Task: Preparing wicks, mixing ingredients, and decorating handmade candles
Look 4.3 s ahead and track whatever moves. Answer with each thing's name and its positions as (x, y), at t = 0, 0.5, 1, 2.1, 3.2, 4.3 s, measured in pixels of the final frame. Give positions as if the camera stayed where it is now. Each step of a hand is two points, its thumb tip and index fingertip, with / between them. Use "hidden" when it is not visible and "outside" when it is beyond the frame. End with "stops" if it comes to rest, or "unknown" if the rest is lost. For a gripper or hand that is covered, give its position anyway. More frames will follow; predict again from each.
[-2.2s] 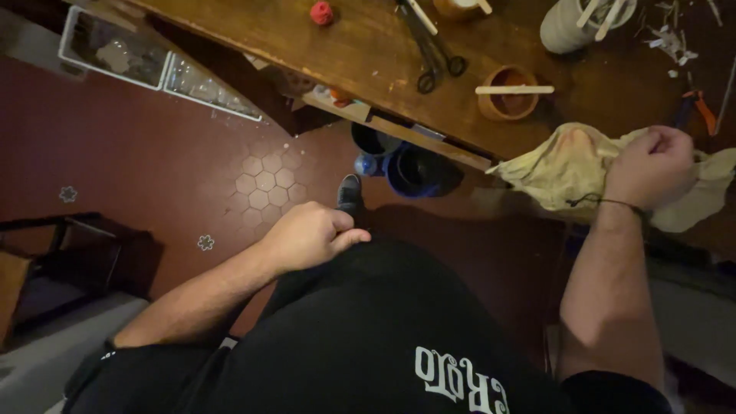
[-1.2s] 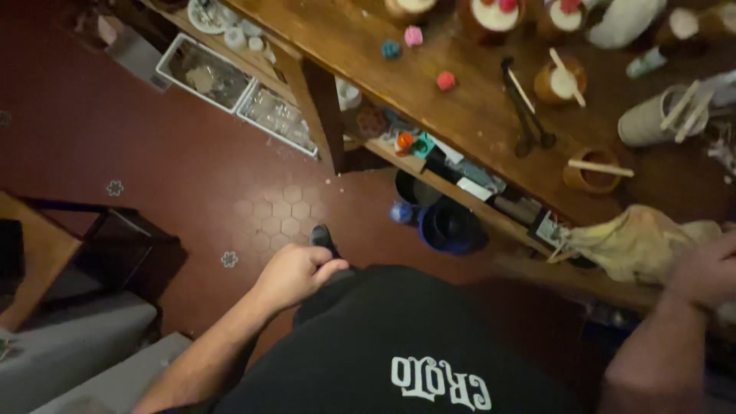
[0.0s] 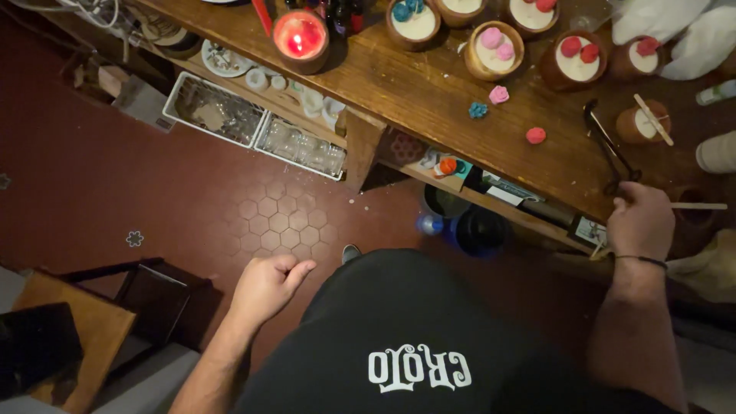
black wick trimmer scissors: (608, 149) (609, 147) (604, 147) (615, 141) (584, 121) (584, 121)
left hand: (313, 264)/(279, 284) (329, 253)/(297, 273) (389, 235)/(360, 254) (426, 231)/(394, 245) (333, 154)/(308, 166) (336, 141)/(315, 153)
right hand: (620, 200)/(622, 185) (622, 193)/(624, 187) (617, 194)/(620, 186) (618, 197)/(621, 188) (518, 115)/(515, 113) (516, 121)/(512, 122)

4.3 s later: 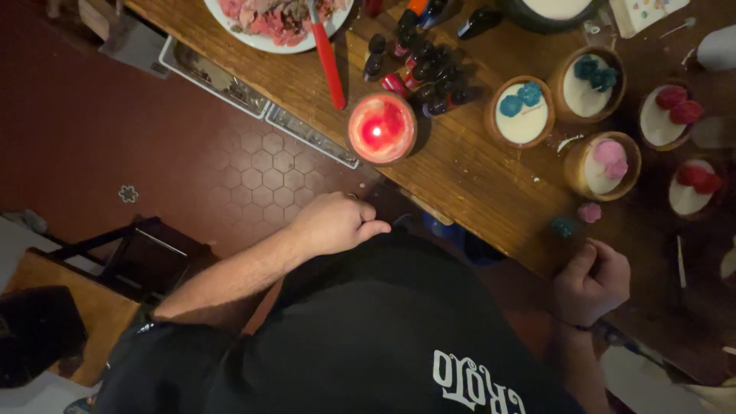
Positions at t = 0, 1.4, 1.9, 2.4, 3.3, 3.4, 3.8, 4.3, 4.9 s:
small red dye bottle with a black cap: (396, 84) (396, 84) (413, 111) (430, 138) (476, 76) (476, 80) (472, 78) hidden hidden
left hand: (389, 230)/(360, 229) (351, 244)/(331, 250) (342, 243)/(324, 251) (347, 237)/(329, 245) (349, 248)/(322, 254) (350, 246)/(324, 252) (356, 228)/(325, 235) (385, 231)/(352, 235) (395, 220)/(368, 220)
right hand: (596, 247)/(590, 243) (422, 141)/(415, 105) (427, 139)/(411, 110) (443, 159)/(442, 143) (495, 86)/(488, 62) (500, 96)/(497, 71) (523, 205)/(524, 188) (522, 295)/(523, 298) (706, 413)/(677, 406)

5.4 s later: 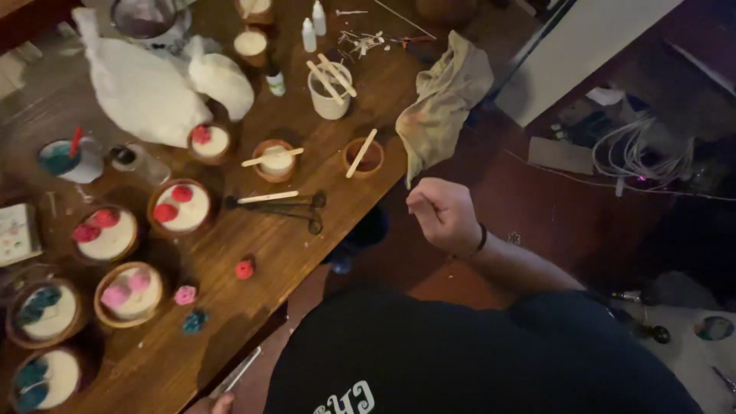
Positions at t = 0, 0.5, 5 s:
red-handled metal spoon: (75, 144) (75, 144) (66, 126)
right hand: (407, 193)/(409, 213) (452, 105)/(456, 125) (62, 113)/(65, 110)

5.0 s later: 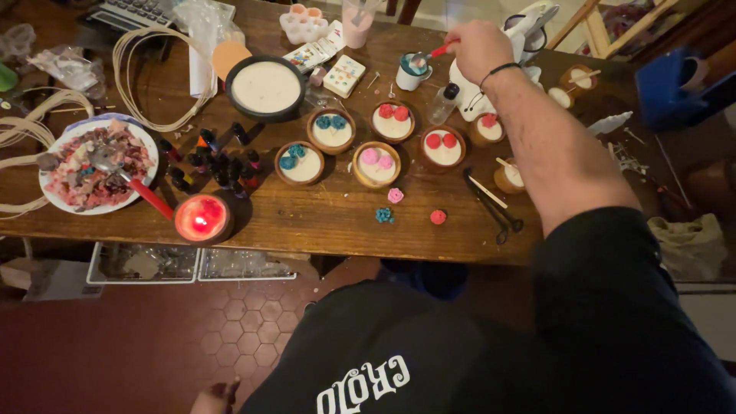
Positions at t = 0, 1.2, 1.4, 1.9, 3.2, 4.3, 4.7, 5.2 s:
red-handled metal spoon: (437, 53) (416, 137) (401, 151) (385, 206) (251, 191) (220, 204) stops
left hand: (239, 372)/(234, 401) (265, 310)/(251, 332) (271, 306)/(257, 327) (256, 299)/(242, 322) (249, 231)/(173, 210) (243, 236)/(177, 209) (242, 236)/(179, 209) (242, 236)/(186, 207)
right hand: (447, 46)/(447, 46) (441, 134)/(451, 155) (424, 147)/(417, 144) (406, 198)/(403, 194) (269, 186)/(262, 184) (234, 203)/(227, 199) (234, 199)/(228, 197) (234, 195)/(228, 194)

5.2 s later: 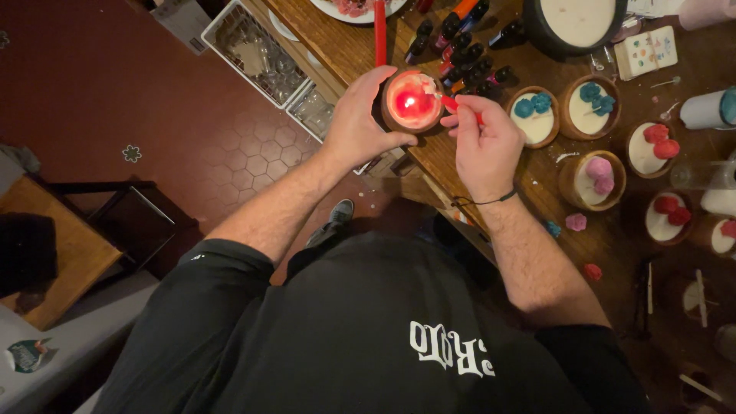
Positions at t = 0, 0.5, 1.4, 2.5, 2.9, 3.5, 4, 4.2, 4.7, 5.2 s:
red-handled metal spoon: (449, 102) (448, 100) (448, 94) (449, 88) (449, 87) (448, 86) (445, 86) (445, 85) stops
left hand: (418, 144)/(396, 72) (408, 147)/(396, 68) (414, 144)/(396, 52) (391, 128)/(412, 47) (414, 143)/(394, 48) (393, 134)/(404, 43) (397, 145)/(402, 40) (408, 146)/(396, 43) (391, 136)/(405, 38) (387, 129)/(407, 41)
right hand: (465, 107)/(457, 99) (468, 103)/(460, 97) (469, 92)/(457, 90) (466, 88)/(456, 85) (466, 89)/(455, 85) (467, 87)/(454, 83) (464, 87)/(453, 82) (464, 86)/(452, 82) (462, 87)/(450, 82) (458, 87)/(446, 81)

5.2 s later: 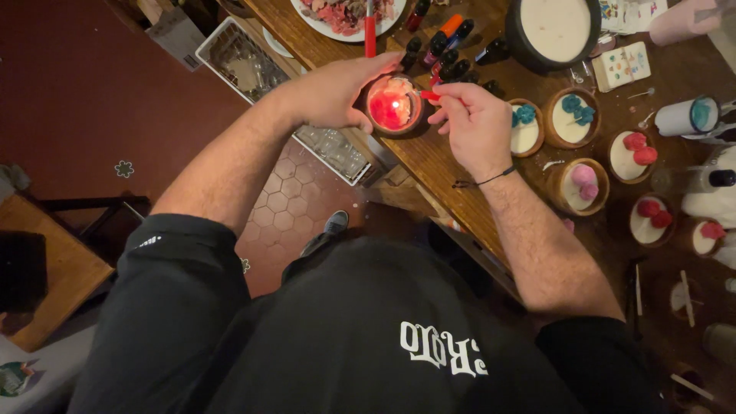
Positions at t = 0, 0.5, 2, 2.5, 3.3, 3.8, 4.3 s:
red-handled metal spoon: (428, 95) (432, 98) (424, 89) (422, 81) (432, 80) (415, 88) (420, 89)
left hand: (379, 138)/(396, 54) (395, 147)/(384, 57) (373, 138)/(399, 49) (369, 137)/(400, 52) (385, 153)/(387, 50) (374, 146)/(390, 53) (372, 144)/(390, 55)
right hand: (446, 97)/(434, 91) (449, 99)/(437, 93) (442, 87)/(428, 84) (439, 75)/(426, 75) (450, 72)/(436, 77) (423, 83)/(420, 80) (436, 72)/(426, 80)

